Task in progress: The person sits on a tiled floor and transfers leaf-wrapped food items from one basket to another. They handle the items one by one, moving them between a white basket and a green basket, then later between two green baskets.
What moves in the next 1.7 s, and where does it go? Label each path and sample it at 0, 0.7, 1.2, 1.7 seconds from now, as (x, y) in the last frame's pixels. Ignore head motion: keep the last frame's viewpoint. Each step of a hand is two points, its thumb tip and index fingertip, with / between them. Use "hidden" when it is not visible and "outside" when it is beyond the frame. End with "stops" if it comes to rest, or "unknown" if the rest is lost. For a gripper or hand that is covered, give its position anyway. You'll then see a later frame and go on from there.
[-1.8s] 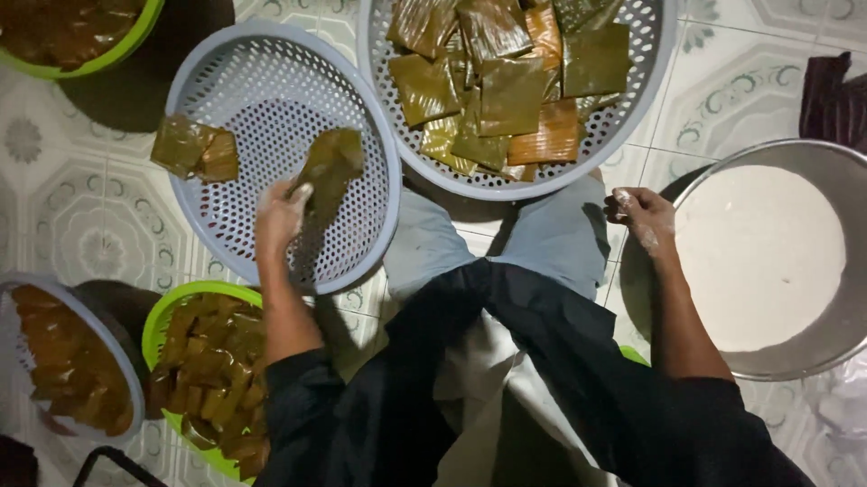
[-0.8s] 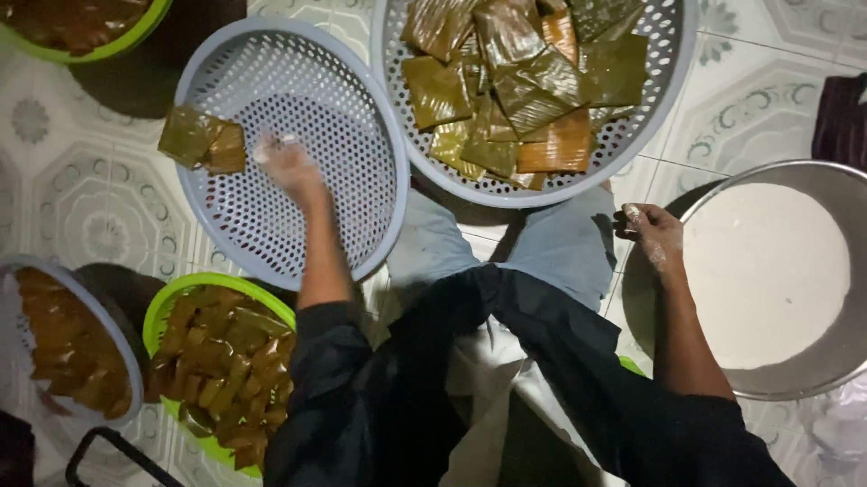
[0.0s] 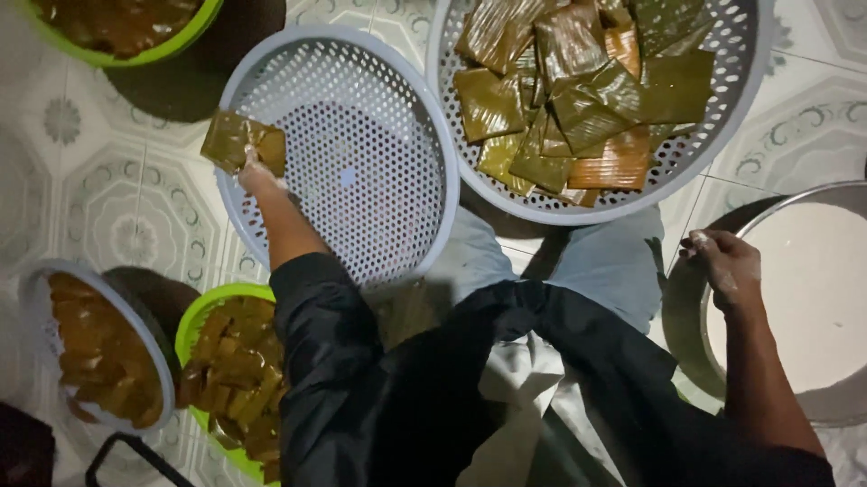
green and brown banana leaf pieces: (244, 143) (351, 116) (585, 57) (570, 68)
left hand: (234, 148)/(254, 152) (372, 109)/(350, 123) (557, 108)/(588, 68) (522, 133)/(529, 86)
right hand: (695, 233)/(689, 236) (665, 226)/(665, 223) (686, 246)/(685, 245) (666, 227)/(664, 227)

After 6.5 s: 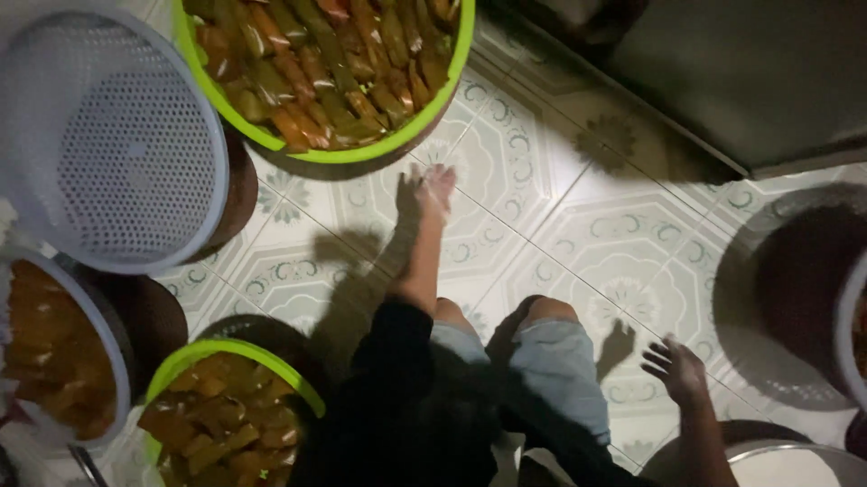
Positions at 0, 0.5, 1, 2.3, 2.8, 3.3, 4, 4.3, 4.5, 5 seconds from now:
large green basket of wrapped parcels: (325, 57) (325, 57) (339, 86) (522, 335) (534, 319) (533, 316) (539, 338) (555, 427) stops
olive leaf-wrapped parcel: hidden hidden hidden hidden hidden (267, 444) (363, 424) (517, 395) (551, 382) (558, 342)
left hand: (408, 162)/(411, 149) (399, 138)/(402, 131) (395, 129)/(399, 119) (423, 425)/(421, 404) (418, 393)/(383, 370) (283, 427)/(250, 425) (360, 411)/(344, 382) (530, 403)/(500, 352) (560, 401)/(529, 345) (319, 432)/(274, 419)
right hand: (670, 338)/(662, 338) (682, 391)/(678, 389) (686, 390)/(680, 387) (685, 402)/(675, 382) (669, 303)/(663, 311) (686, 348)/(645, 325) (664, 331)/(665, 314) (618, 399)/(649, 370) (549, 382)/(555, 350) (558, 329)/(567, 310)

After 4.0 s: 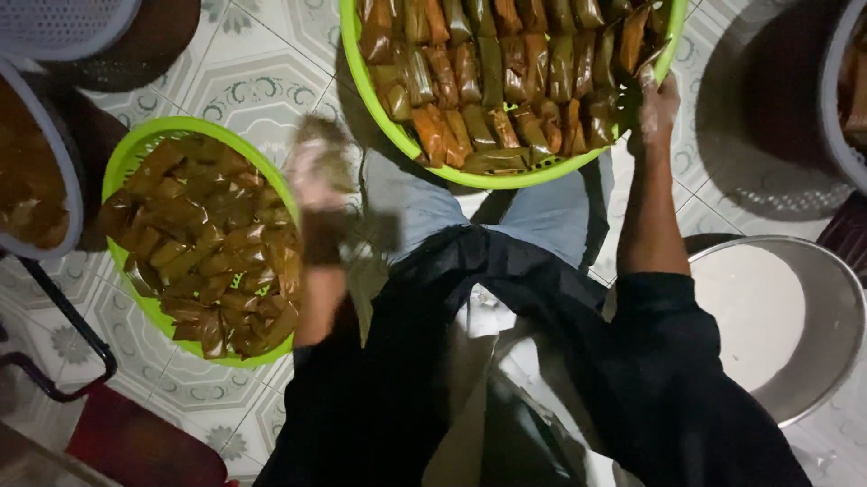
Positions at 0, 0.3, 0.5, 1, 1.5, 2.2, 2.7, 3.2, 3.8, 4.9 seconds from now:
olive leaf-wrapped parcel: (327, 156) (484, 95) (522, 97) (534, 85) (538, 77) (538, 77) (538, 77) (538, 77) hidden hidden
brownish leaf-wrapped parcel: hidden hidden hidden hidden hidden (230, 207) (297, 172) (469, 145) (571, 97) hidden
left hand: (322, 142)/(305, 121) (499, 114)/(469, 60) (531, 130)/(501, 65) (285, 189)/(236, 173) (280, 201)/(247, 191) (227, 206)/(206, 193) (273, 185)/(227, 143) (471, 166)/(470, 122) (280, 204)/(247, 196) (213, 200)/(215, 207)
right hand: (646, 67)/(648, 60) (590, 97)/(625, 61) (520, 104)/(528, 77) (534, 73)/(545, 55) (532, 103)/(542, 95) (623, 126)/(623, 129) (534, 125)/(516, 120) (477, 163)/(481, 152) (576, 100)/(570, 76) (595, 111)/(594, 107)

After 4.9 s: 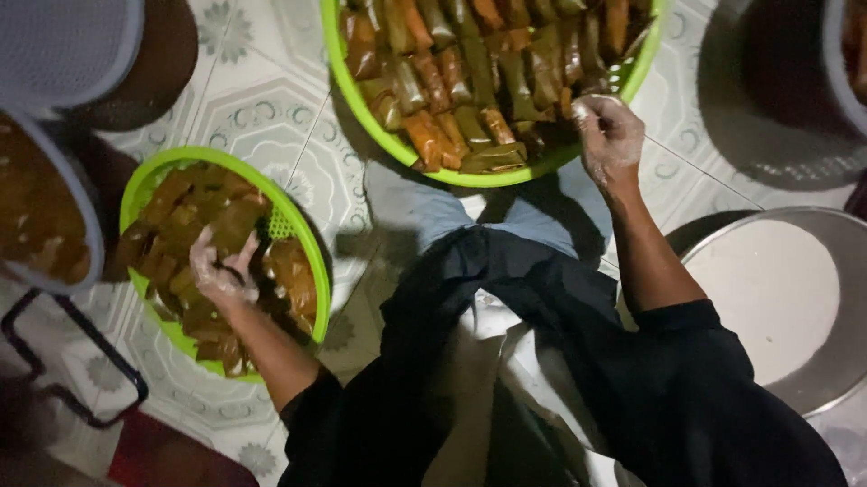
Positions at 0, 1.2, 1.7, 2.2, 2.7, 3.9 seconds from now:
wide green leaf-wrapped parcel: (237, 225) (550, 54) (549, 53) (598, 55) (577, 44) (580, 53)
small green leaf-wrapped parcel: hidden (234, 256) (242, 250) (233, 257) (326, 167) (516, 67)
left hand: (212, 223)/(216, 230) (186, 256)/(209, 248) (250, 246)/(247, 234) (244, 242)/(220, 253) (337, 171)/(315, 145) (531, 81)/(498, 44)
right hand: (575, 106)/(575, 102) (502, 106)/(534, 54) (535, 122)/(516, 84) (598, 53)/(609, 33) (589, 63)/(598, 35) (595, 108)/(603, 92)

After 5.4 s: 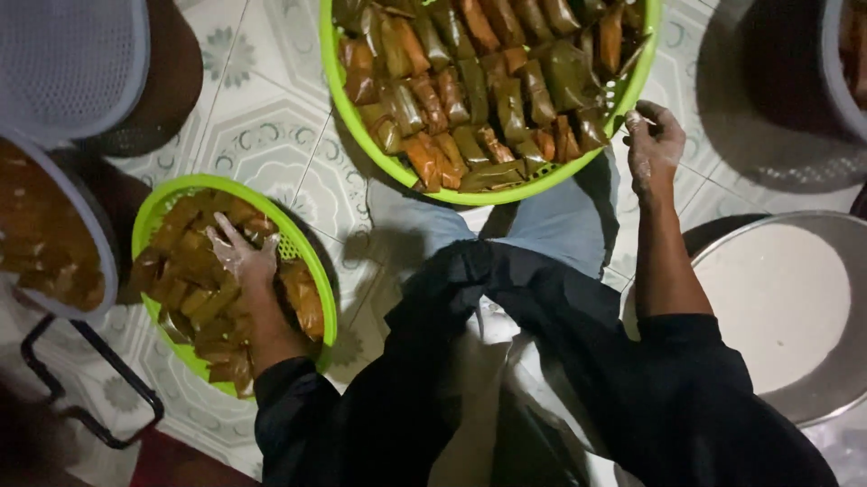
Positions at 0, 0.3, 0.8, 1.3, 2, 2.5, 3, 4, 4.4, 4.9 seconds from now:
empty lavender perforated basket: (68, 62) (68, 62) (68, 62) (68, 62) (68, 62) (68, 62) (68, 62) outside outside outside
large green basket of wrapped parcels: (489, 76) (489, 76) (489, 76) (489, 76) (489, 76) (489, 76) (489, 76) (495, 25) outside outside
left hand: (273, 234)/(214, 215) (268, 239)/(222, 221) (258, 243)/(238, 224) (262, 236)/(241, 230) (262, 245)/(242, 232) (266, 245)/(242, 227) (256, 239)/(231, 226) (102, 88)/(133, 99) (137, 99)/(144, 93) (10, 72)/(21, 67)
right hand: (631, 111)/(640, 102) (634, 120)/(639, 115) (645, 119)/(647, 115) (632, 121)/(633, 118) (631, 109)/(652, 88) (569, 127)/(545, 71) (565, 89)/(585, 46) (614, 94)/(604, 108) (581, 70)/(578, 80) (482, 55)/(493, 67)

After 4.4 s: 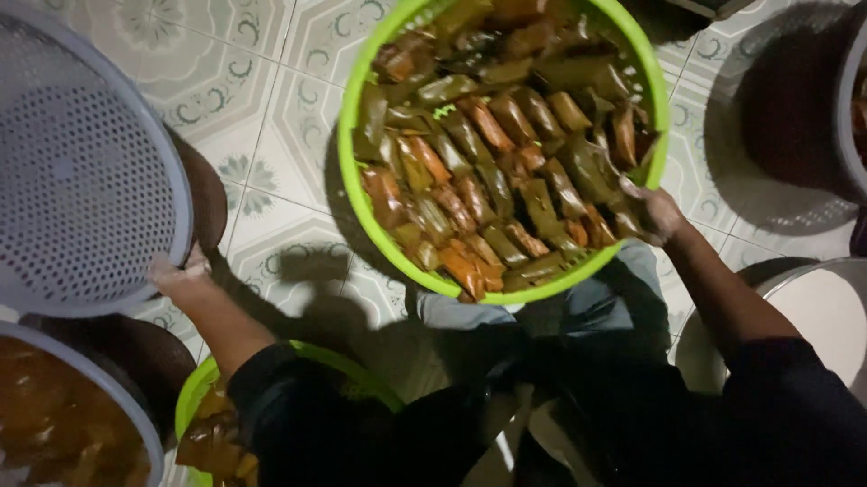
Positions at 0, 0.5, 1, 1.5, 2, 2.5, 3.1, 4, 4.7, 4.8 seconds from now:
empty lavender perforated basket: (74, 160) outside (529, 163) (755, 152) (625, 156) (650, 153) (660, 162) stops
large green basket of wrapped parcels: (503, 139) (414, 152) (474, 345) stops
wide green leaf-wrapped parcel: (589, 170) (589, 170) (589, 170) (589, 170) (589, 170) (589, 170) (421, 185) (413, 172) (615, 182) (608, 185)
left hand: (157, 257)/(160, 245) (62, 304)/(66, 290) (444, 234)/(409, 221) (596, 226)/(581, 212) (575, 251)/(548, 253) (464, 299)/(441, 283) (441, 201)/(411, 184) (441, 208)/(407, 178) (415, 240)/(381, 227) (393, 227)/(349, 217)
right hand: (621, 181)/(613, 184) (520, 173)/(525, 176) (564, 229)/(555, 215) outside/(840, 260) (677, 214)/(693, 203) (662, 241)/(677, 230) (687, 262)/(692, 239) (730, 212)/(792, 197) (613, 217)/(631, 194) (612, 216)/(626, 197)

